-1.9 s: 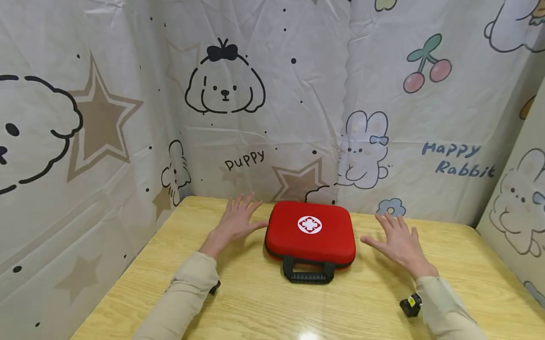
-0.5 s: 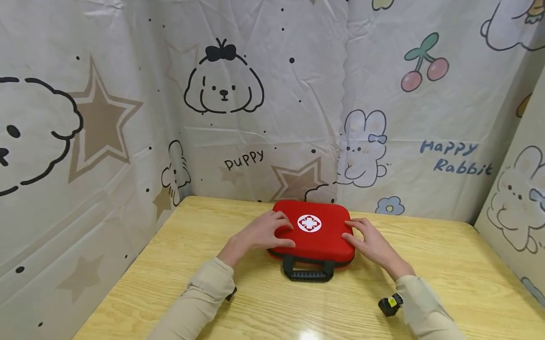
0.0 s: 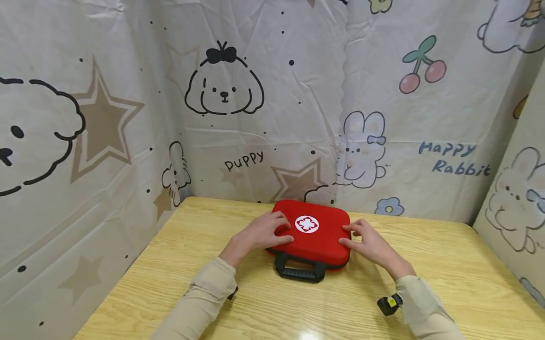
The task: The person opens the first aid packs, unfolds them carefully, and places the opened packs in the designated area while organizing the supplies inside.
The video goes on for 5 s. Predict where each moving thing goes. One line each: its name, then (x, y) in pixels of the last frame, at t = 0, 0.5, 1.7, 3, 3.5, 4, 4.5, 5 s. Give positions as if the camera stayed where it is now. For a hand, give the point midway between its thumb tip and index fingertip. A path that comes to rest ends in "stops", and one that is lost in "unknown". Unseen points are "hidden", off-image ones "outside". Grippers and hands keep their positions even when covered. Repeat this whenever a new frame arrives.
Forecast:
right hand: (339, 233) (336, 237) (333, 242) (325, 251) (323, 250) (322, 253) (327, 238) (329, 237)

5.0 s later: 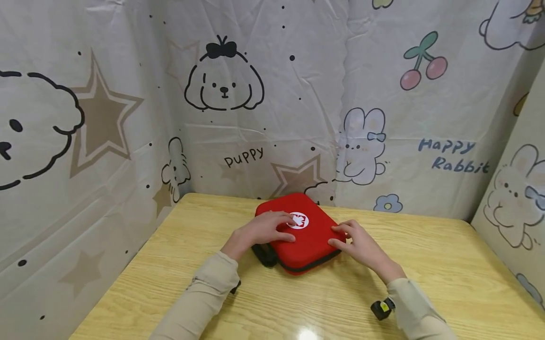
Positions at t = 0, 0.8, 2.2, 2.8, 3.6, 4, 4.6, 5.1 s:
left hand: (294, 231) (292, 229) (317, 239) stops
right hand: (328, 234) (329, 240) (327, 239) (336, 238) (342, 247) stops

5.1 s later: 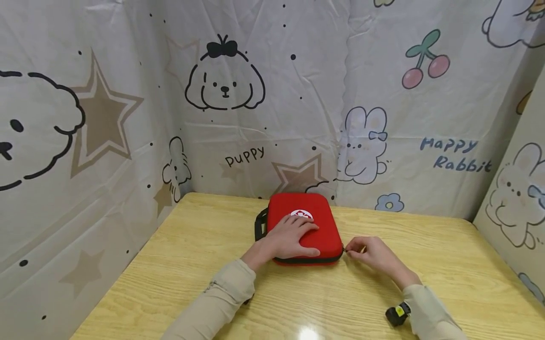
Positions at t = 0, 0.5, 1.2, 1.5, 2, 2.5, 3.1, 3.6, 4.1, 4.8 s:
left hand: (317, 237) (318, 237) (317, 236) (318, 237) (319, 236) (320, 235) (307, 249) (310, 248) (314, 248) (316, 248)
right hand: (345, 250) (344, 258) (342, 258) (342, 260) (339, 260) (333, 261) (344, 254) (342, 256) stops

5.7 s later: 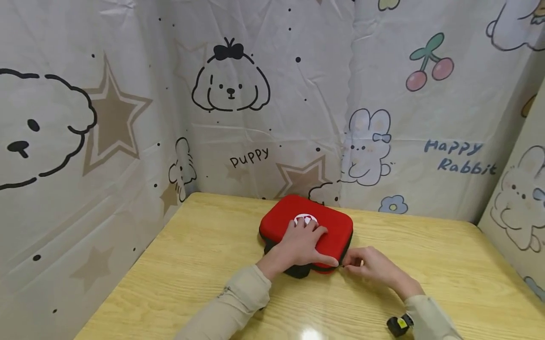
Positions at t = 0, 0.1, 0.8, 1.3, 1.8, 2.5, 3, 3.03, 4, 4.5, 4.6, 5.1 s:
left hand: (330, 244) (331, 245) (322, 247) (325, 242) (326, 239) (306, 237) (309, 239) stops
right hand: (343, 266) (346, 264) (355, 259) (351, 263) (345, 263) (355, 254) (349, 258) (348, 258) (338, 264) stops

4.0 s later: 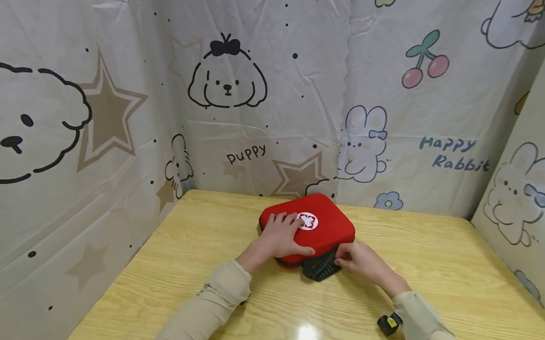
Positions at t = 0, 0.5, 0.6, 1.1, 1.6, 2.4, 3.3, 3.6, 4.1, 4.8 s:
right hand: (334, 260) (334, 260) (333, 260) (331, 261) (325, 262) (334, 254) (329, 262) stops

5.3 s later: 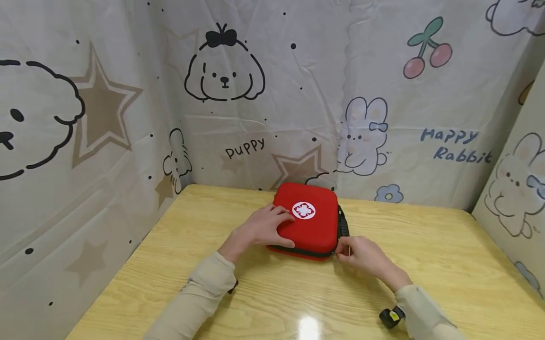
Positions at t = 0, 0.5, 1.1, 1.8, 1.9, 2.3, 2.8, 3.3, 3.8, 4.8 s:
left hand: (293, 232) (295, 234) (298, 235) (305, 236) (308, 234) (307, 237) (298, 243) (303, 244) (307, 244) (310, 243)
right hand: (336, 255) (336, 258) (336, 261) (328, 261) (326, 261) (324, 262) (333, 260) (330, 263) stops

